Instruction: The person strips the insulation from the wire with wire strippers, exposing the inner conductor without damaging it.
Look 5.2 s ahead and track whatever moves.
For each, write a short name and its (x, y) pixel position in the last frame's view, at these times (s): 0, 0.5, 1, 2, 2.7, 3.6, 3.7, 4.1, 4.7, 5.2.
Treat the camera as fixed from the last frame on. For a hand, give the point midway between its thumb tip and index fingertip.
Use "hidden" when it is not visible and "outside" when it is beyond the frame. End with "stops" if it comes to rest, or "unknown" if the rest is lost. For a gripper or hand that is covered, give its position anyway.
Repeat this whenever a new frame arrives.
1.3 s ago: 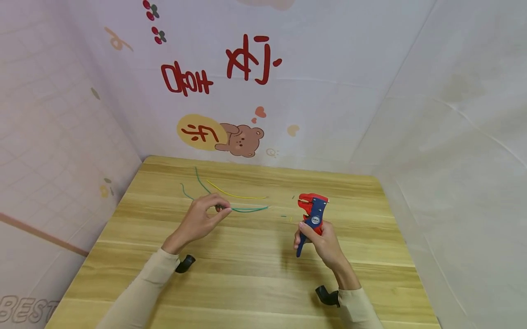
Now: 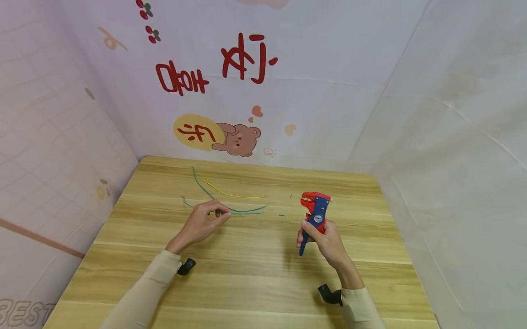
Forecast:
red and blue wire stripper: (316, 216) (318, 217) (320, 217) (325, 218) (329, 220) (336, 218) (335, 219) stops
green wire: (221, 214) (221, 217) (221, 219) (220, 220) (219, 223) stops
left hand: (229, 218) (231, 221) (231, 223) (231, 225) (232, 228) stops
right hand: (302, 229) (304, 230) (307, 228) (313, 228) (322, 232) (332, 228) (332, 227) (335, 227) (337, 225) (339, 226)

